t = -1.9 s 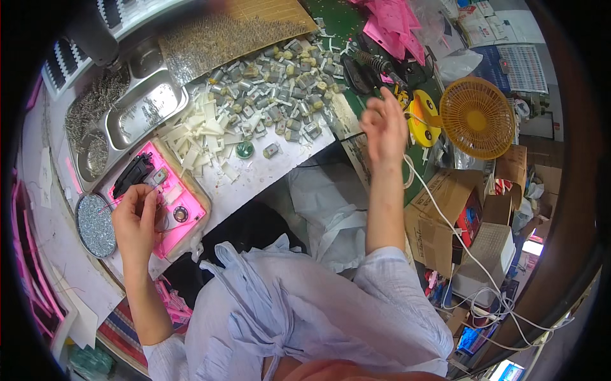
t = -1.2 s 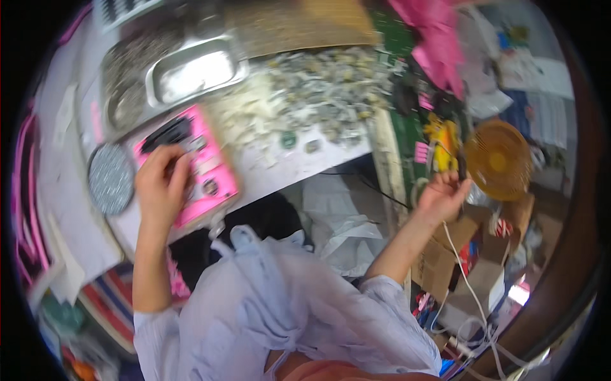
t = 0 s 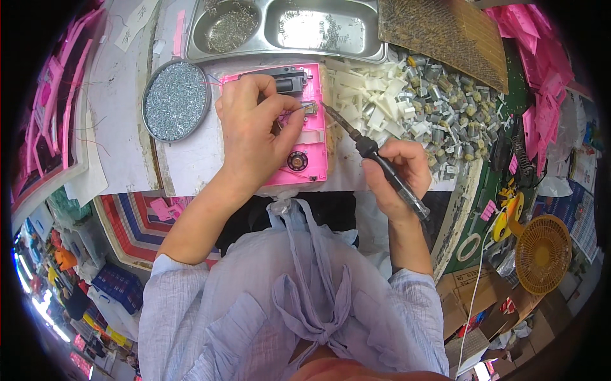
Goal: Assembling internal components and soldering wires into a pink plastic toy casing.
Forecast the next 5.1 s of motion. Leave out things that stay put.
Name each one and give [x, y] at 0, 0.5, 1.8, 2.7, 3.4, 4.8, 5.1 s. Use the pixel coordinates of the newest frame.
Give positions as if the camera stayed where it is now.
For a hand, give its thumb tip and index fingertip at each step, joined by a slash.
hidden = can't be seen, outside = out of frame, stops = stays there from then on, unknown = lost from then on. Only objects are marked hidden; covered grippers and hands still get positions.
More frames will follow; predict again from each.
right hand: [361, 163]/[382, 149] [370, 166]/[395, 152] [403, 165]/[420, 172] [398, 165]/[414, 169] [383, 174]/[404, 172] [393, 175]/[411, 168] [386, 174]/[403, 170]

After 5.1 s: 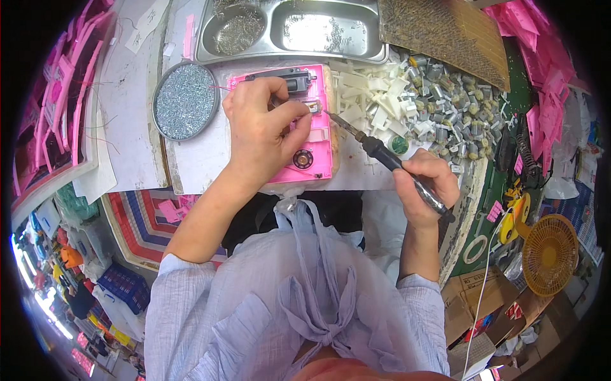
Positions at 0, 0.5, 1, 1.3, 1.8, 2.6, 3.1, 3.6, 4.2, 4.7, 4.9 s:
black soldering iron: [377, 150] [367, 153] [385, 153] [386, 151] [396, 142] [282, 43] [282, 37] [341, 58] [345, 132] [337, 131] [336, 130]
left hand: [305, 121]/[301, 114] [303, 121]/[301, 114] [303, 121]/[301, 115] [303, 122]/[301, 115] [240, 120]/[233, 98] [274, 97]/[278, 93] [274, 97]/[279, 95] [270, 100]/[269, 97] [272, 105]/[265, 100] stops
right hand: [391, 171]/[407, 167] [378, 174]/[395, 170] [394, 178]/[414, 174] [396, 176]/[416, 172] [406, 166]/[427, 163] [284, 87]/[285, 55] [285, 88]/[285, 57] [338, 107]/[348, 84] [365, 152]/[370, 140] [351, 153]/[361, 140] [351, 148]/[358, 137]

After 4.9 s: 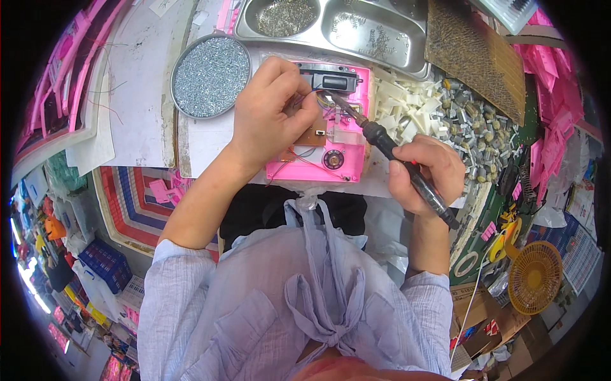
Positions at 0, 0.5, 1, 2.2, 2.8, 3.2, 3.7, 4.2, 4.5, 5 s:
black soldering iron: [380, 138] [383, 139] [411, 146] [381, 129] [381, 129] [402, 145] [431, 155] [438, 166] [459, 155] [444, 146]
left hand: [312, 97]/[305, 93] [312, 97]/[305, 94] [311, 96]/[305, 93] [315, 102]/[306, 100] [315, 100]/[306, 100] [315, 99]/[306, 100] [329, 124]/[331, 114] [328, 128]/[333, 121] stops
right hand: [390, 158]/[401, 150] [394, 163]/[406, 148] [422, 167]/[434, 156] [394, 148]/[401, 135] [391, 146]/[403, 137] [414, 164]/[425, 154] [443, 180]/[454, 167] [450, 191]/[458, 177] [462, 204]/[467, 170] [430, 188]/[439, 160]

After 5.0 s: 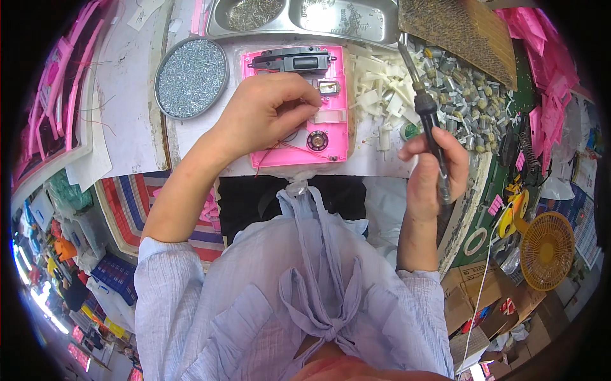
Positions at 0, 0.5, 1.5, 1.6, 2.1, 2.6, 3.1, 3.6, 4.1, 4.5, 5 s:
black soldering iron: [428, 111] [333, 108] [385, 148] [385, 148] [406, 121] [370, 124] [392, 146] [389, 151] [384, 148] [380, 146] [377, 146]
left hand: [309, 109]/[311, 101] [301, 110]/[303, 99] [299, 124]/[302, 117] [298, 123]/[302, 118] [302, 96]/[307, 90] [308, 114]/[320, 105] [304, 127]/[308, 119] [300, 128]/[300, 119] [306, 126]/[302, 121] [306, 126]/[304, 120] [307, 129]/[310, 122]
right hand: [419, 158]/[426, 128] [315, 150]/[307, 136] [404, 155]/[405, 145] [404, 154]/[405, 145] [395, 166]/[405, 141] [348, 153]/[360, 137] [402, 165]/[410, 146] [402, 159]/[408, 149] [398, 154]/[402, 145] [394, 152]/[395, 145] [390, 151]/[393, 143]

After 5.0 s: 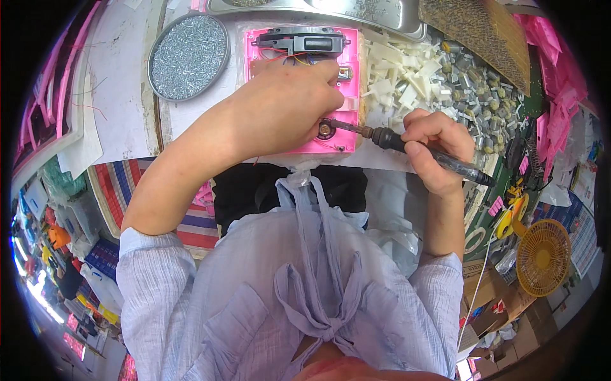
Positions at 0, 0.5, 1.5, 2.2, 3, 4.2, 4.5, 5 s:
black soldering iron: [390, 139] [387, 140] [406, 143] [394, 148] [397, 153] [477, 200] [481, 238] [470, 207]
left hand: [313, 116]/[317, 108] [316, 121]/[321, 111] [316, 116]/[315, 106] [319, 120]/[319, 110] [319, 119]/[319, 110] [267, 92]/[274, 87] [303, 106]/[299, 98] [287, 93]/[300, 85]
right hand: [403, 146]/[407, 137] [402, 146]/[404, 138] [421, 148]/[425, 140] [405, 155]/[411, 150] [407, 161]/[416, 157] [484, 204]/[479, 199] [489, 239]/[487, 231] [479, 209]/[478, 210]

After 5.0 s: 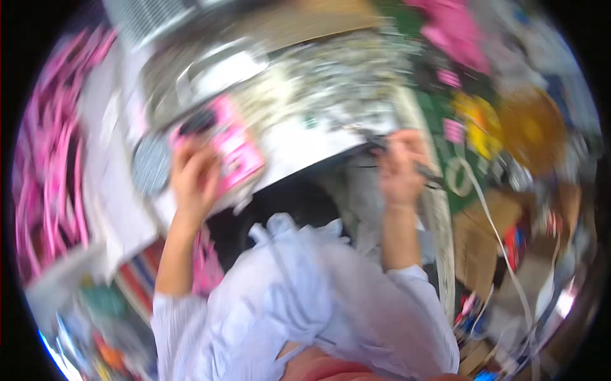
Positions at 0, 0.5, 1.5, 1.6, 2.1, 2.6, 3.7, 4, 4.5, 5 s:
black soldering iron: [382, 145] [327, 113] [265, 152] [265, 152] [261, 153] [262, 151] [327, 137] [324, 139] [325, 142] [310, 143]
left hand: [211, 164]/[211, 154] [225, 179]/[231, 165] [231, 164]/[227, 157] [232, 162]/[226, 157] [231, 161]/[226, 153] [231, 161]/[226, 151] [228, 171]/[227, 162] [232, 172]/[232, 162] [227, 174]/[231, 161] [223, 170]/[225, 161]
right hand: [391, 139]/[392, 141] [346, 109]/[344, 105] [273, 151]/[273, 140] [273, 151]/[272, 140] [270, 153]/[267, 143] [269, 147]/[269, 140] [342, 131]/[346, 124] [339, 133]/[343, 127] [340, 136]/[343, 129] [323, 138]/[328, 130]

